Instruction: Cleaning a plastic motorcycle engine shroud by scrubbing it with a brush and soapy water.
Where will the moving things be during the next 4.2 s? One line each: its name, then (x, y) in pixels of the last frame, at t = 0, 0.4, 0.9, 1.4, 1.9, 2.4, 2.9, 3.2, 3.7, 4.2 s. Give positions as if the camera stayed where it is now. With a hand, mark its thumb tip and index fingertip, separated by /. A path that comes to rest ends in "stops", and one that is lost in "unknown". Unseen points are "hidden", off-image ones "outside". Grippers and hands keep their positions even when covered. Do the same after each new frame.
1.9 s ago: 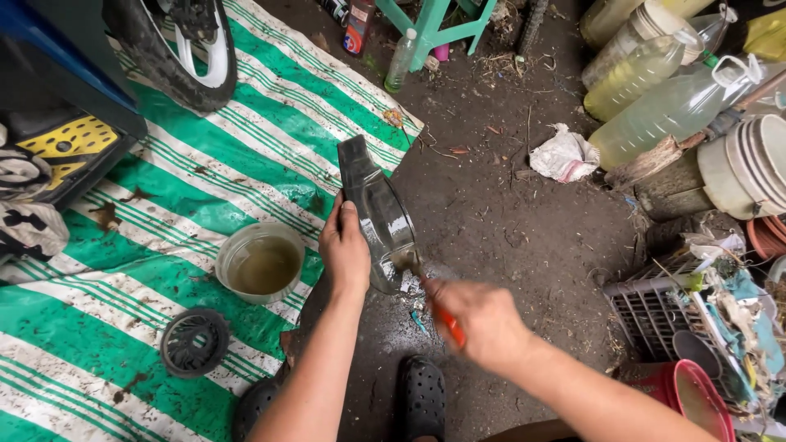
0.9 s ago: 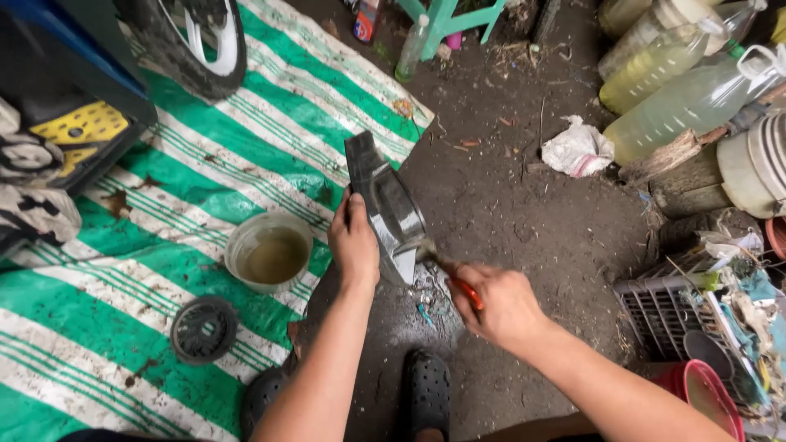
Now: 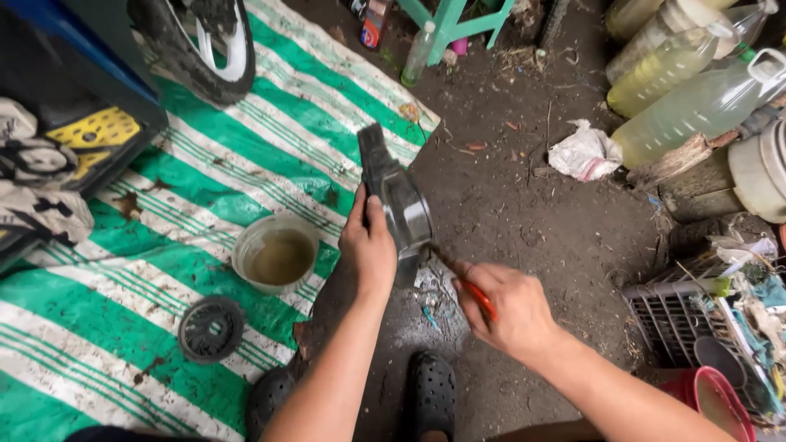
black plastic engine shroud: (399, 206) (400, 203) (402, 208) (413, 194) (419, 185) (450, 201) (459, 214) (457, 213) (443, 242) (449, 256)
orange-handled paintbrush: (468, 286) (450, 286) (455, 280) (484, 268) (488, 256) (468, 288) (527, 223) (514, 234) (561, 219) (536, 248)
left hand: (376, 202)/(366, 187) (387, 205)/(375, 187) (383, 206)/(373, 189) (392, 205)/(384, 184) (408, 215)/(404, 187) (432, 232)/(440, 204) (440, 238)/(451, 214) (432, 239)/(439, 210) (396, 234)/(400, 207) (379, 229)/(383, 216)
right hand: (455, 296)/(455, 286) (452, 292)/(452, 289) (451, 282)/(449, 285) (463, 279)/(459, 285) (475, 264)/(472, 273) (466, 268)/(464, 281) (503, 228)/(502, 248) (493, 237)/(495, 253) (563, 216)/(548, 211) (517, 250)/(502, 243)

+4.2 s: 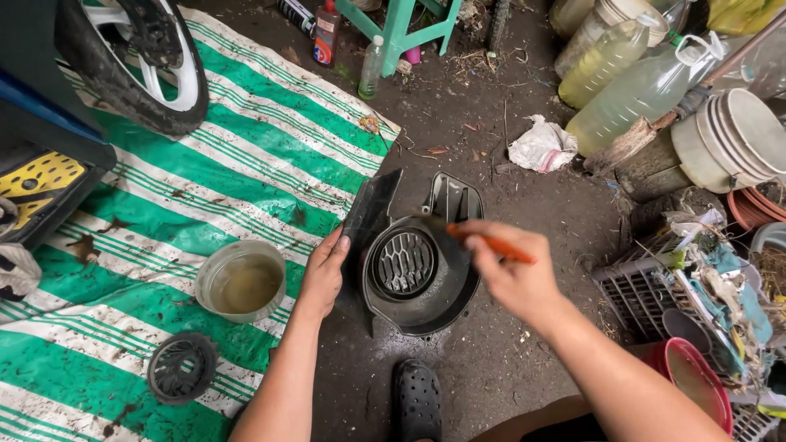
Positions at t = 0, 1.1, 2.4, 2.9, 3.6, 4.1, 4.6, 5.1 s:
black plastic engine shroud: (415, 258) (410, 244) (404, 257) (406, 250) (436, 206) (379, 252) (380, 244) (385, 246)
orange-handled paintbrush: (481, 239) (484, 223) (463, 240) (485, 244) (491, 222) (417, 280) (408, 274) (412, 280)
translucent plastic water dipper: (241, 280) (241, 280) (241, 280) (241, 280) (241, 280) (243, 280) (305, 263) (315, 265)
left hand: (342, 240)/(346, 226) (338, 239)/(336, 217) (336, 254)/(334, 236) (337, 237)/(338, 224) (258, 279)/(258, 308) (219, 311)/(209, 306) (254, 282)/(255, 266) (267, 277)/(268, 277)
right hand: (464, 244)/(450, 239) (487, 227)/(476, 215) (460, 245)/(451, 237) (470, 246)/(475, 225) (474, 221)/(476, 220) (407, 272)/(412, 271) (400, 264)/(407, 262) (404, 271)/(409, 271)

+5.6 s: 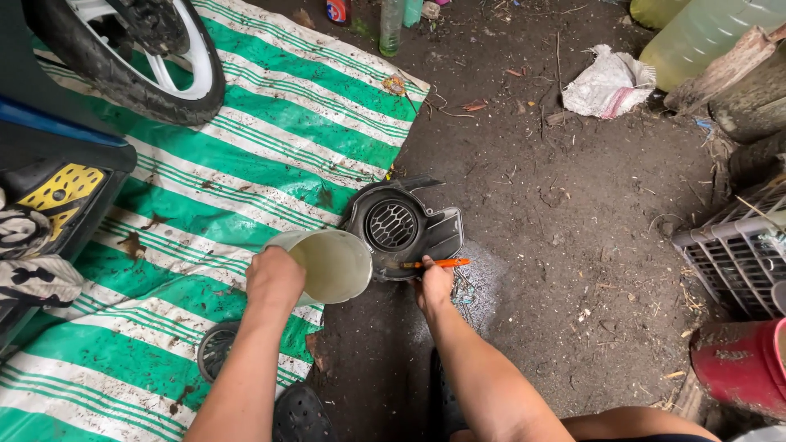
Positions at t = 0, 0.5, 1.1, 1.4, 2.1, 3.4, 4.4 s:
black plastic engine shroud: (403, 231) (397, 237) (411, 234) (416, 232) (432, 216) (466, 213) (488, 184)
orange-handled paintbrush: (432, 264) (430, 268) (441, 266) (461, 260) (496, 251) (506, 272) (538, 235)
translucent plastic water dipper: (324, 265) (319, 267) (285, 267) (277, 282) stops
round black cooling fan: (219, 351) (219, 351) (219, 351) (219, 351) (219, 351) (219, 351) (221, 330)
left hand: (279, 267)/(284, 273) (279, 266)/(277, 270) (246, 296)/(239, 281) (253, 310)/(241, 315) (372, 222)/(388, 216) (419, 229)/(434, 224) (261, 352)/(236, 340)
right hand: (423, 255)/(431, 256) (419, 259)/(426, 262) (432, 256)/(437, 260) (449, 258)/(451, 257) (483, 249)/(487, 243) (501, 276)/(492, 265) (533, 229)/(532, 217)

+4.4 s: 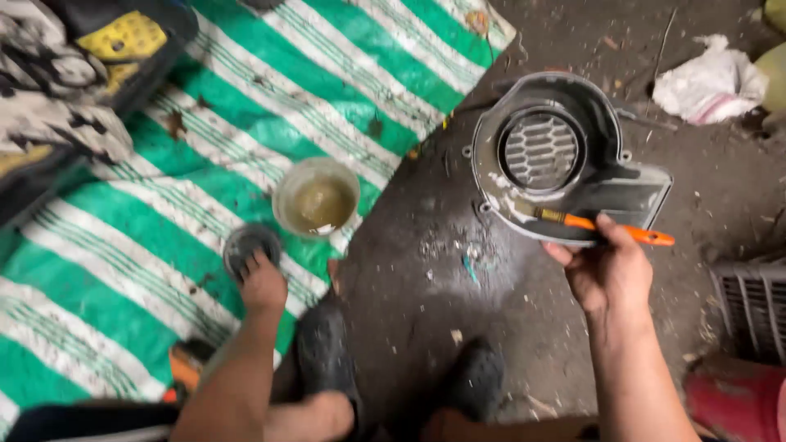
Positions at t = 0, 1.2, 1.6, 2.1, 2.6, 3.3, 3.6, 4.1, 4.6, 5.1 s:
black plastic engine shroud: (559, 163) (621, 175) (627, 174) (656, 174) (661, 173) (621, 160) (606, 159) (628, 169) (565, 193) (519, 197)
orange-handled paintbrush: (598, 226) (664, 236) (670, 238) (702, 239) (710, 237) (683, 242) (675, 258) (660, 240) (603, 247) (556, 242)
translucent plastic water dipper: (317, 198) (317, 198) (317, 198) (317, 198) (317, 198) (317, 198) (317, 198) (317, 198) (317, 198) (323, 221)
round black cooling fan: (252, 252) (509, 235) (511, 232) (496, 229) (490, 216) (474, 190) (481, 190) (412, 178) (361, 160) (353, 164)
left hand: (282, 281)/(262, 265) (500, 202)/(494, 202) (498, 193)/(496, 202) (475, 214)/(482, 195) (472, 227)/(474, 183) (453, 206)/(455, 174) (466, 179)/(457, 174) (414, 164)/(398, 169) (351, 168)/(338, 159) (308, 212)/(293, 204)
right hand: (595, 219)/(596, 207) (657, 226)/(656, 228) (665, 225)/(663, 230) (690, 224)/(689, 226) (693, 224)/(691, 226) (664, 235)/(654, 257) (661, 243)/(657, 243) (670, 222)/(663, 231) (605, 238)/(602, 236) (561, 233)/(555, 237)

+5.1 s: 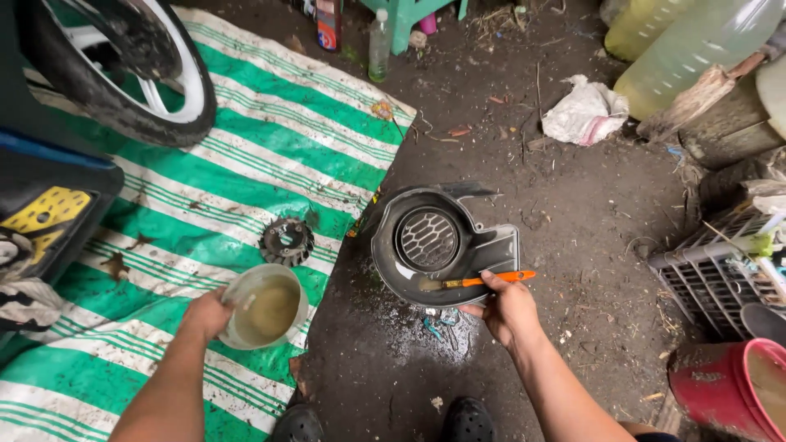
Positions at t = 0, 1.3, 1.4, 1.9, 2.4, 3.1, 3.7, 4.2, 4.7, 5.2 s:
black plastic engine shroud: (440, 246) (408, 238) (410, 238) (423, 233) (418, 207) (402, 233) (396, 234) (386, 231) (410, 253) (414, 252)
orange-handled paintbrush: (481, 280) (437, 276) (438, 275) (458, 272) (474, 239) (508, 280) (446, 292) (450, 284) (395, 322) (407, 297)
translucent plastic water dipper: (264, 306) (319, 293) (316, 293) (267, 319) (257, 327) stops
left hand: (249, 300)/(235, 293) (299, 243)/(291, 240) (288, 244)/(282, 244) (229, 347)/(235, 359) (319, 239)/(331, 251) (336, 253)/(355, 241) (334, 257)/(356, 252) (319, 258)/(356, 242) (330, 262)/(371, 259) (333, 260)/(352, 263)
right hand: (482, 271)/(482, 276) (438, 266)/(440, 268) (438, 266)/(441, 268) (459, 266)/(457, 267) (474, 229)/(479, 227) (506, 278)/(498, 274) (451, 293)/(437, 288) (448, 296)/(433, 288) (384, 321)/(371, 310) (390, 305)/(381, 294)

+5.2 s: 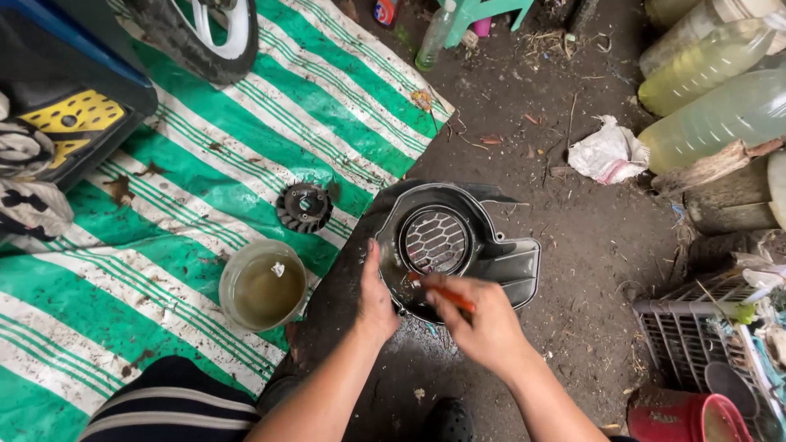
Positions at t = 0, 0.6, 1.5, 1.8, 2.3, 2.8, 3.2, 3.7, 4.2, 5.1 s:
black plastic engine shroud: (447, 249) (447, 262) (449, 274) (450, 274) (453, 276) (459, 272) (448, 275) (444, 274) (446, 275) (458, 273)
orange-handled paintbrush: (445, 292) (471, 244) (463, 253) (464, 257) (471, 267) (433, 280) (474, 259) (446, 253) (461, 256) (479, 255)
left hand: (372, 239)/(378, 245) (377, 246)/(397, 247) (388, 240)/(416, 249) (389, 238)/(403, 245) (387, 241)/(395, 231) (388, 241)/(394, 235) (391, 238)/(397, 227) (394, 242)/(397, 230) (402, 245)/(405, 233) (397, 240)/(402, 225)
right hand: (427, 297)/(418, 284) (459, 254)/(455, 237) (454, 267)/(447, 252) (463, 274)/(450, 257) (462, 278)/(450, 265) (440, 302)/(432, 276) (463, 284)/(464, 261) (451, 291)/(448, 262) (458, 296)/(456, 268) (476, 270)/(472, 249)

